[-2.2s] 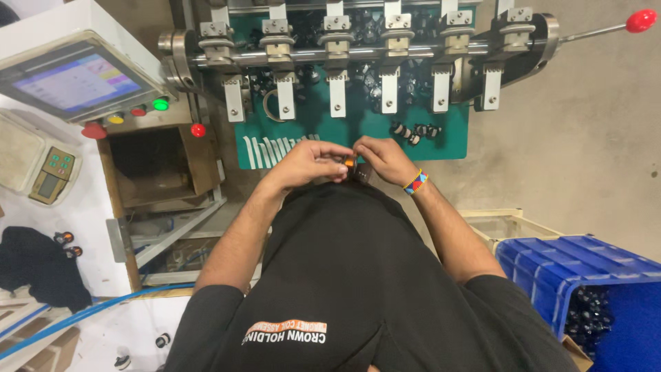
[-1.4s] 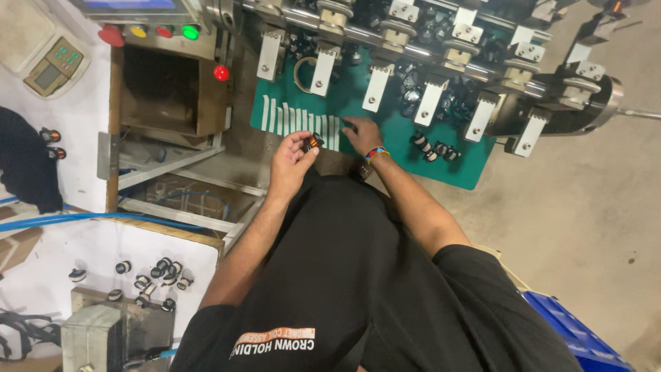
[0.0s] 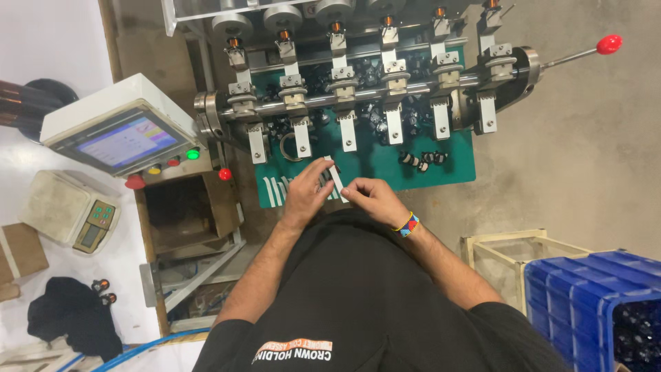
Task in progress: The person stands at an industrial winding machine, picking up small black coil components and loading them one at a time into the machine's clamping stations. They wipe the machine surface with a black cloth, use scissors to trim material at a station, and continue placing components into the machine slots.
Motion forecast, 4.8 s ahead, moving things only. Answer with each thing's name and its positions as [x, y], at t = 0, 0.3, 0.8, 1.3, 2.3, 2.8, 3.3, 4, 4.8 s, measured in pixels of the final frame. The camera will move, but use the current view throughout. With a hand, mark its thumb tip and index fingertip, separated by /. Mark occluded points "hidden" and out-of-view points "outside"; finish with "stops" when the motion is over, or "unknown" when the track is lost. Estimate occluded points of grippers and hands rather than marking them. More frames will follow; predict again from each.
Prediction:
black bobbin wound with copper wire: [326, 175] [350, 171] [373, 186] [371, 206] hidden hidden hidden hidden hidden
white tape strip: [337, 179] [359, 177] [375, 185] [372, 206] hidden hidden hidden hidden hidden
handful of empty black bobbins: hidden hidden hidden hidden hidden hidden hidden [334, 201] [371, 197]
left hand: [333, 184]/[329, 162] [345, 180]/[347, 165] [369, 195]/[369, 174] [364, 210]/[368, 188] [378, 138]/[375, 114] [373, 145]/[367, 122] [369, 120]/[364, 110] [318, 183]/[338, 177] [379, 174]/[385, 180]
right hand: [345, 189]/[349, 198] [371, 180]/[374, 178] [388, 174]/[389, 162] [372, 215]/[367, 202] [422, 228]/[419, 227] [424, 219]/[420, 218] [419, 210]/[414, 208] [348, 161]/[336, 148] [385, 170]/[380, 165]

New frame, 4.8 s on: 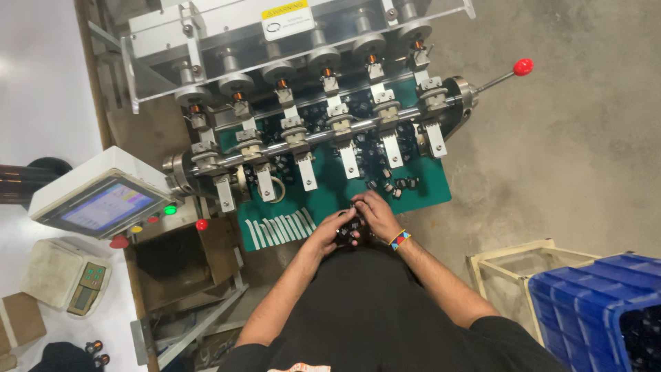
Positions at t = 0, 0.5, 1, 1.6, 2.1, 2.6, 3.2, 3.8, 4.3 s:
handful of empty black bobbins: [348, 229] [382, 223] [382, 219] [376, 220] [371, 221] [375, 226] [372, 221] [369, 219] [362, 223]
empty black bobbin: hidden [400, 204] [402, 190] [437, 165] stops
empty black bobbin: hidden hidden hidden hidden hidden hidden [392, 202] [396, 185] [395, 175]
left hand: [351, 207]/[360, 211] [386, 205]/[392, 213] [383, 192]/[395, 200] [382, 209]/[383, 198] [371, 202]/[376, 202] [380, 210]/[376, 209] [378, 200]/[382, 205] [375, 197]/[378, 200] [370, 209]/[363, 203]
right hand: [357, 202]/[353, 198] [392, 202]/[385, 204] [396, 207]/[393, 190] [432, 170]/[423, 168] [430, 167]/[422, 168] [430, 163]/[423, 168] [391, 205]/[380, 202] [393, 189]/[388, 184] [394, 174]/[388, 176]

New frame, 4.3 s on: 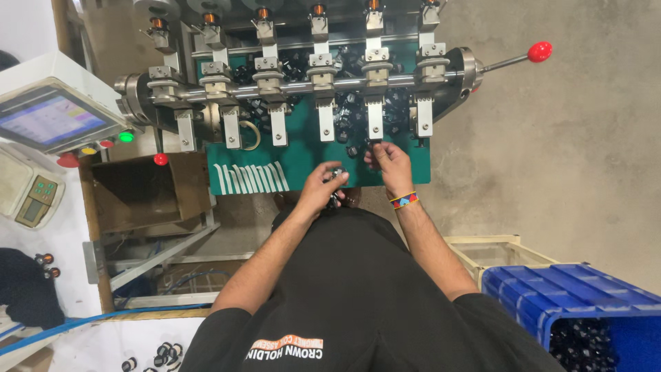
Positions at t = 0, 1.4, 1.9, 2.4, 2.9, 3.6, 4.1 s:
handful of empty black bobbins: [335, 188] [296, 193] [297, 176] [287, 183] [277, 189] [266, 195] [265, 185]
empty black bobbin: hidden hidden [303, 167] [288, 172] [271, 170] [284, 152] [285, 152]
left hand: [345, 176]/[340, 168] [299, 161]/[305, 180] [313, 175]/[312, 163] [300, 181]/[296, 163] [285, 182]/[282, 166] [268, 180]/[274, 180] [273, 186]/[274, 181]
right hand: [378, 143]/[373, 144] [342, 144]/[339, 147] [321, 167]/[319, 164] [312, 173]/[307, 171] [297, 173]/[297, 169] [312, 152]/[307, 154] [308, 154]/[305, 155]

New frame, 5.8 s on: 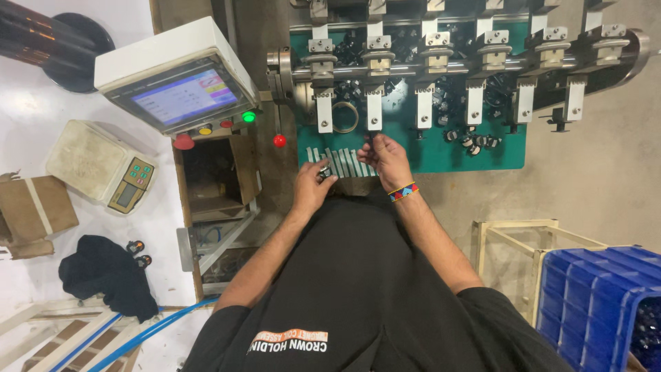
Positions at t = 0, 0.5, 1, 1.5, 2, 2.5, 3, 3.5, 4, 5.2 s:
empty black bobbin: [324, 174] [329, 162] [326, 152] [326, 139] [325, 137] [325, 137] [325, 137] [325, 137] hidden hidden
bunch of white-taped black coils: [473, 142] [473, 142] [473, 142] [473, 142] [473, 142] [471, 135] [471, 137] [467, 132] [387, 179] [272, 331]
black cloth: [105, 272] [105, 272] [105, 272] [105, 272] [105, 272] [105, 272] [105, 272] [105, 272] [105, 272] [91, 265]
left hand: [338, 176]/[328, 159] [333, 173]/[329, 153] [325, 161]/[309, 140] [319, 158]/[320, 155] [330, 189]/[323, 186] [345, 191]/[336, 199] [343, 232]/[332, 247] [348, 228]/[337, 236] [346, 244]/[339, 246] [99, 267]/[94, 262]
right hand: [380, 135]/[369, 138] [339, 158]/[330, 156] [335, 146]/[331, 147] [329, 136]/[323, 139] [430, 140]/[464, 115] [450, 142]/[458, 127] [453, 152]/[457, 132] [456, 141]/[460, 129] [387, 184]/[379, 179] [340, 217]/[334, 204]

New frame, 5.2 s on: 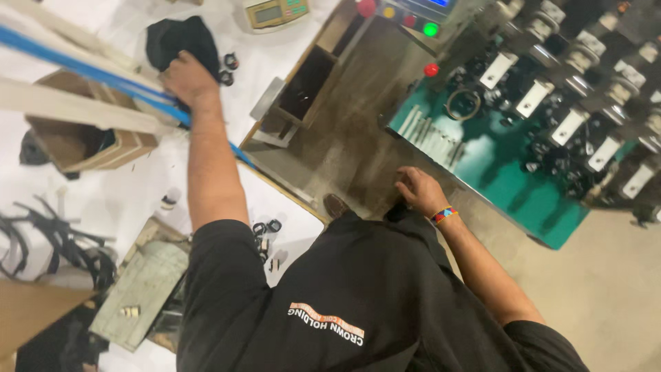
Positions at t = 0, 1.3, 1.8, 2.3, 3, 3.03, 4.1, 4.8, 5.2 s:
black cloth: [183, 50] [566, 201] [531, 192] [552, 184] [559, 219] [557, 213] [573, 222] [553, 228] [510, 198]
left hand: [184, 58]/[181, 52] [478, 208]/[490, 185] [542, 192]/[529, 193] [619, 170]/[610, 128] [578, 231]/[579, 213] [570, 223]/[571, 205] [506, 192]/[514, 211] [434, 184]/[423, 178] [395, 205]/[381, 207]
right hand: [399, 186]/[400, 173] [561, 208]/[581, 189] [516, 203]/[505, 202] [470, 177]/[472, 158] [505, 186]/[503, 179] [502, 185]/[506, 177] [559, 216]/[570, 209] [528, 230]/[552, 226] [513, 194]/[516, 182]

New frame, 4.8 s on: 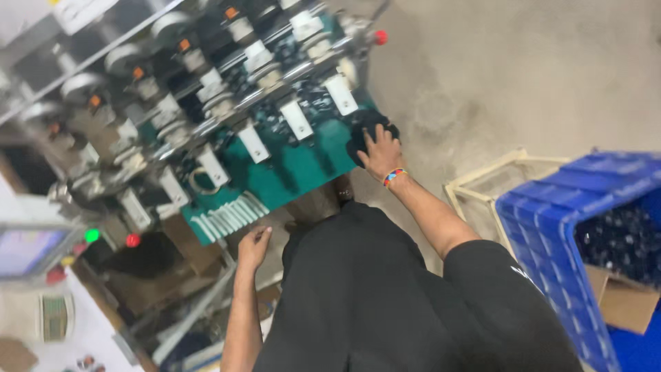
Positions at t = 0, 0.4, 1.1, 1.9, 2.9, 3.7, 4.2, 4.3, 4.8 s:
black cloth: [368, 132] [319, 160] [333, 160] [275, 182] [297, 170] [271, 188] [237, 226] [230, 229] [214, 242]
left hand: [270, 228]/[266, 226] [277, 266]/[278, 272] [261, 264]/[265, 270] [274, 291]/[280, 294] [272, 239]/[275, 238] [277, 198]/[262, 184] [219, 234]/[224, 220] [206, 235]/[219, 220] [198, 254]/[192, 252]
right hand: [361, 153]/[367, 129] [318, 152]/[308, 143] [341, 157]/[326, 137] [255, 175]/[243, 168] [305, 184]/[286, 159] [264, 191]/[265, 193] [241, 238]/[240, 232] [239, 235]/[232, 230] [225, 240]/[233, 238]

